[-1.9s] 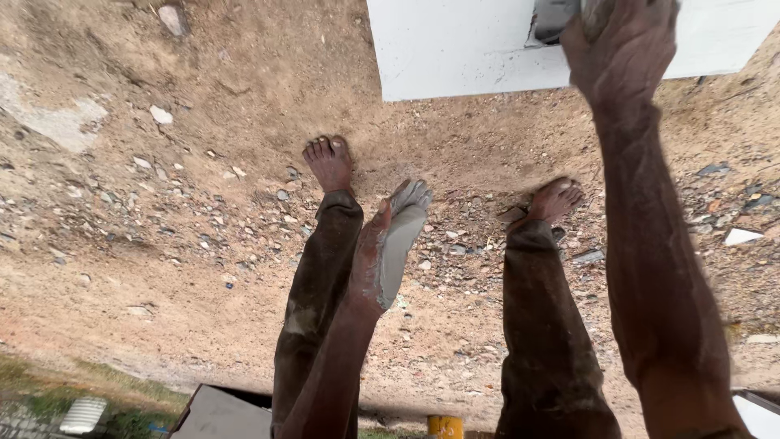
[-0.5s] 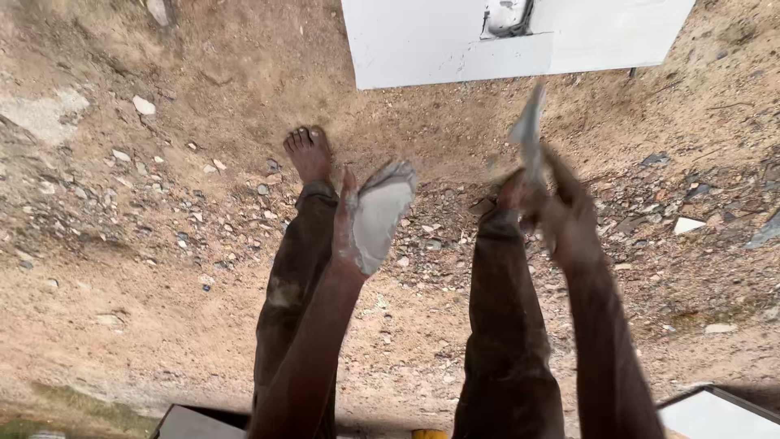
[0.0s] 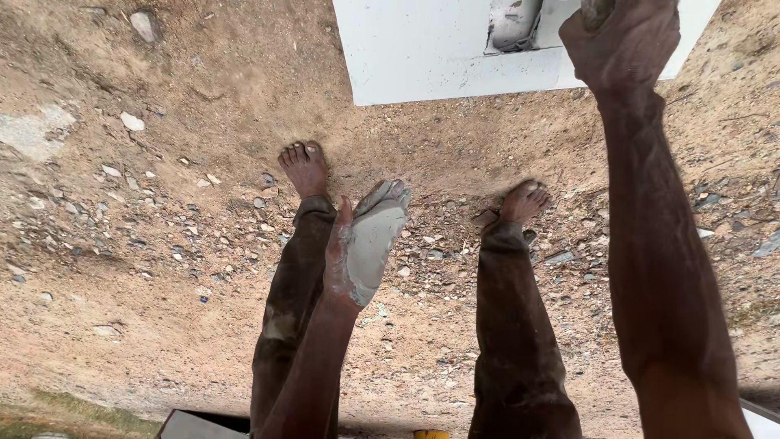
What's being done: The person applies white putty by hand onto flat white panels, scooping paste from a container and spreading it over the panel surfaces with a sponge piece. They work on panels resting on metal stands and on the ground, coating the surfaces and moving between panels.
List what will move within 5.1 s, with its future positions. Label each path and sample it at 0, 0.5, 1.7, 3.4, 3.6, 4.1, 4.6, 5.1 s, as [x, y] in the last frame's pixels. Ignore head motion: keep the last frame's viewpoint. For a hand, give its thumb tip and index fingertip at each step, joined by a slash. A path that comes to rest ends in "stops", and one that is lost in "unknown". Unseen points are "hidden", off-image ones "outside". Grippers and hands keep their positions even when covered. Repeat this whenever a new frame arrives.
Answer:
putty-coated scraper: hidden hidden [450, 269] [669, 10] [662, 15] outside [634, 45] [611, 83]
lump of white putty: [374, 246] [374, 249] [412, 258] hidden hidden hidden hidden hidden
left hand: [340, 203]/[385, 185] [344, 206]/[384, 189] [382, 229]/[436, 215] unknown

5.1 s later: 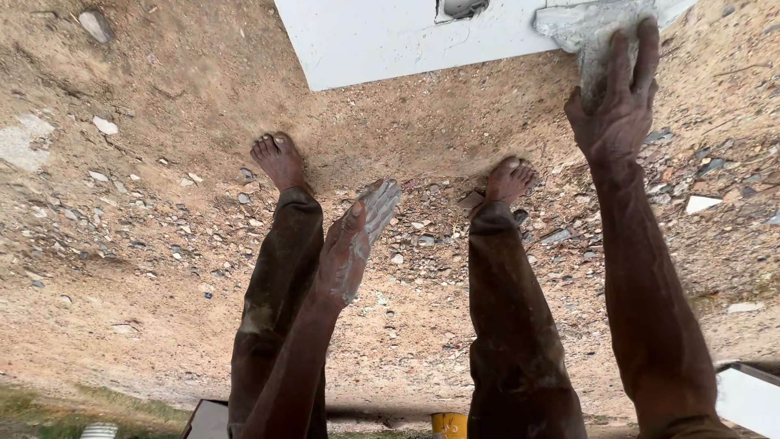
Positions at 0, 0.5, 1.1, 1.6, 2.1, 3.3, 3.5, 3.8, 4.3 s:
putty-coated scraper: [594, 43] [595, 98] [367, 262] outside outside [396, 250] [417, 292] [566, 165] outside
lump of white putty: hidden hidden [350, 242] [345, 226] [332, 226] [291, 213] [322, 236] [334, 236] [336, 234]
left hand: [353, 209]/[378, 187] [365, 209]/[396, 190] [292, 216]/[353, 174] [288, 180]/[346, 153] [279, 179]/[336, 151] [220, 187]/[289, 144] [263, 187]/[337, 189] [282, 192]/[344, 208] [289, 185]/[355, 171]
right hand: [584, 92]/[626, 32] [576, 133]/[613, 80] [380, 312]/[378, 257] [616, 5]/outside outside [407, 306]/[404, 250] [458, 309]/[436, 276] [559, 198]/[564, 163] outside

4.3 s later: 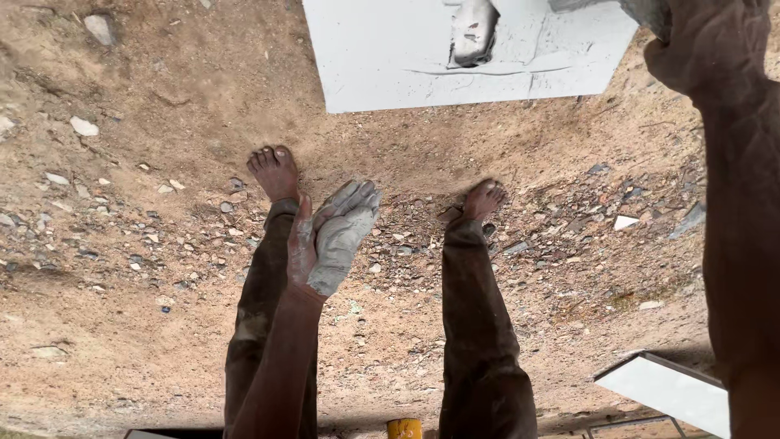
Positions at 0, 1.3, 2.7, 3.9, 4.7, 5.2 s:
putty-coated scraper: [636, 10] [433, 59] [395, 48] [364, 277] hidden hidden
lump of white putty: [341, 241] [313, 234] [287, 238] [350, 220] [336, 235] [336, 239]
left hand: [301, 196]/[358, 185] [256, 198]/[314, 169] [230, 205]/[285, 176] [295, 210]/[342, 175] [290, 209]/[341, 181] [290, 207]/[341, 181]
right hand: [658, 39]/outside [427, 89]/[458, 33] [388, 53]/[393, 11] [384, 317]/[373, 267] unknown

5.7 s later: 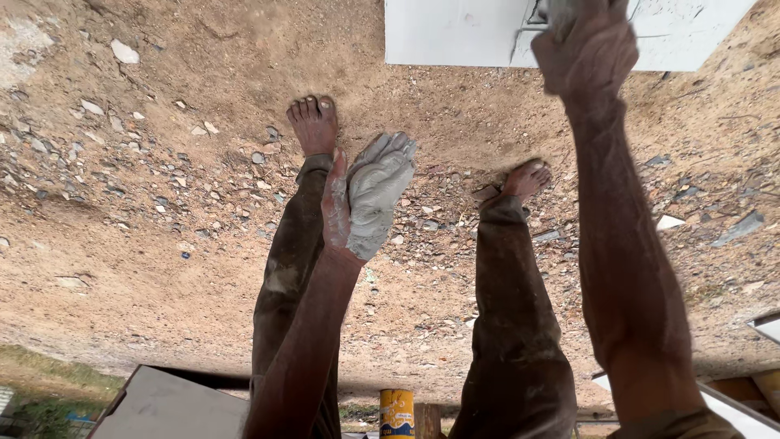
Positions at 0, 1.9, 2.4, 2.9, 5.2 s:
putty-coated scraper: [561, 15] hidden hidden hidden outside
lump of white putty: [377, 198] [400, 204] [398, 201] [397, 201] hidden
left hand: [335, 160]/[385, 138] [370, 159]/[418, 146] [366, 158]/[413, 145] [363, 161]/[412, 145] unknown

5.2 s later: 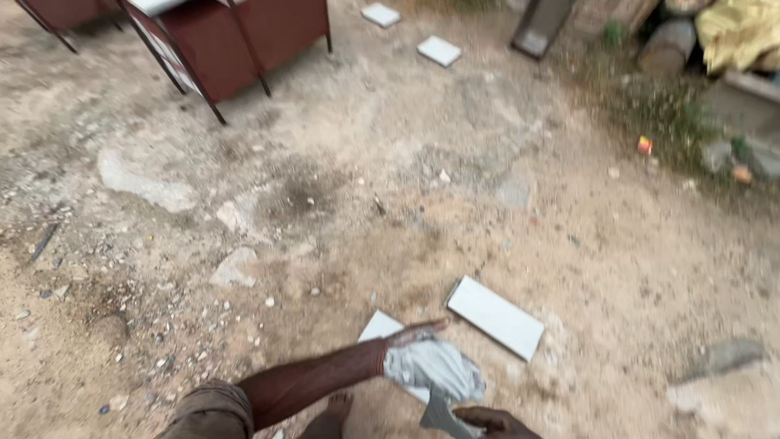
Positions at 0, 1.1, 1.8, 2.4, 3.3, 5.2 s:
putty-coated scraper: [445, 417] [416, 378] [419, 383] [483, 313] [457, 305] hidden
lump of white putty: [433, 366] [426, 356] [426, 361] [485, 303] [455, 291] [391, 333]
left hand: [445, 306]/[478, 357] [458, 316]/[482, 317] [417, 257]/[453, 276] [425, 250]/[451, 278] [474, 259]/[468, 288] [393, 310]/[397, 336]
right hand: [477, 419]/[462, 415] [456, 407]/[411, 362] [456, 406]/[418, 366] [459, 347]/[473, 323] [454, 324]/[462, 309] unknown

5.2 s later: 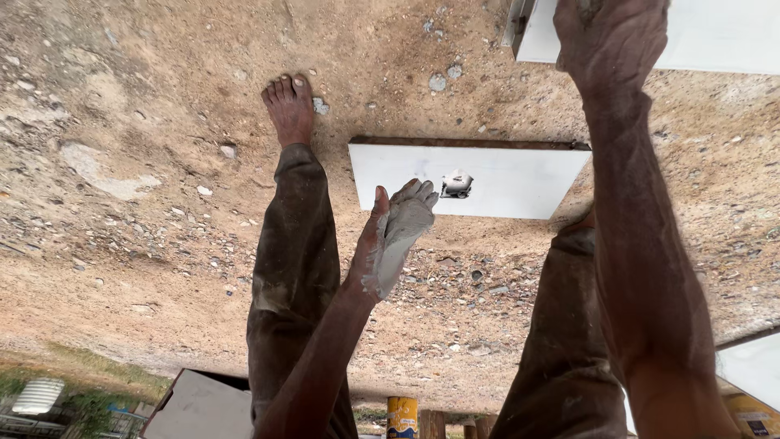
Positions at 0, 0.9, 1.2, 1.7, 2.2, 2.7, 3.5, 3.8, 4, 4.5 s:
putty-coated scraper: hidden [534, 73] [505, 145] [449, 238] [493, 287] [480, 235] [654, 16] [656, 14] [655, 13] [649, 16]
lump of white putty: [402, 238] [386, 238] [394, 224] [410, 200] [455, 258] [447, 229] [410, 219] [407, 223] stops
left hand: [375, 196]/[418, 186] [351, 190]/[397, 175] [350, 176]/[403, 169] [349, 174]/[423, 145] [414, 190]/[502, 231] [427, 180]/[474, 179] [394, 179]/[426, 167] stops

